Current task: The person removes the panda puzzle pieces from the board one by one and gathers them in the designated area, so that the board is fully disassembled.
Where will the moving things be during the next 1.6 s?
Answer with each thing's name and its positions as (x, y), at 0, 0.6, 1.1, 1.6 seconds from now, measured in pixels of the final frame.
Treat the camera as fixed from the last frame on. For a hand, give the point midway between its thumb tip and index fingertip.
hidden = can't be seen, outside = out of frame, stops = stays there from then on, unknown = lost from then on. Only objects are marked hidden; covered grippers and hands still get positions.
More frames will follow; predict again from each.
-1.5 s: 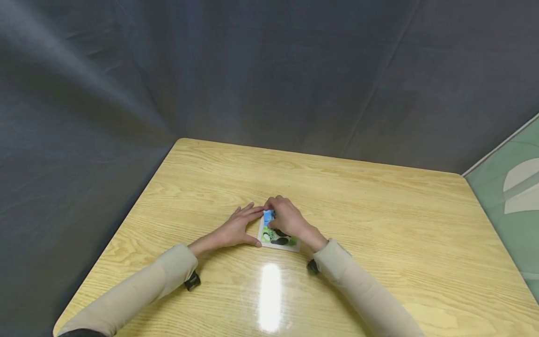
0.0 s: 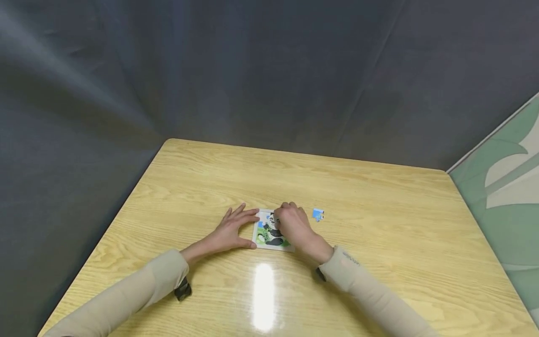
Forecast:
panda face puzzle piece: (274, 217) (276, 216) (273, 215) (341, 214)
right hand: (282, 223) (281, 220) (283, 215) (353, 217)

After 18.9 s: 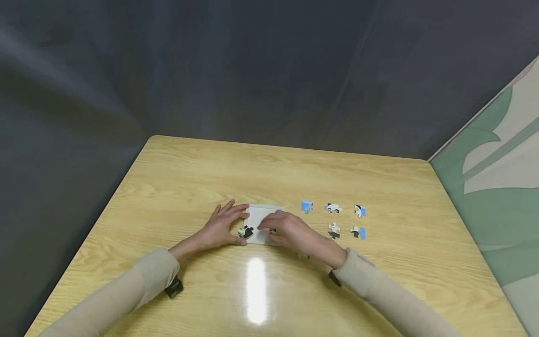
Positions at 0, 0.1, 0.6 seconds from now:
right hand: (270, 236) (257, 235) (249, 237)

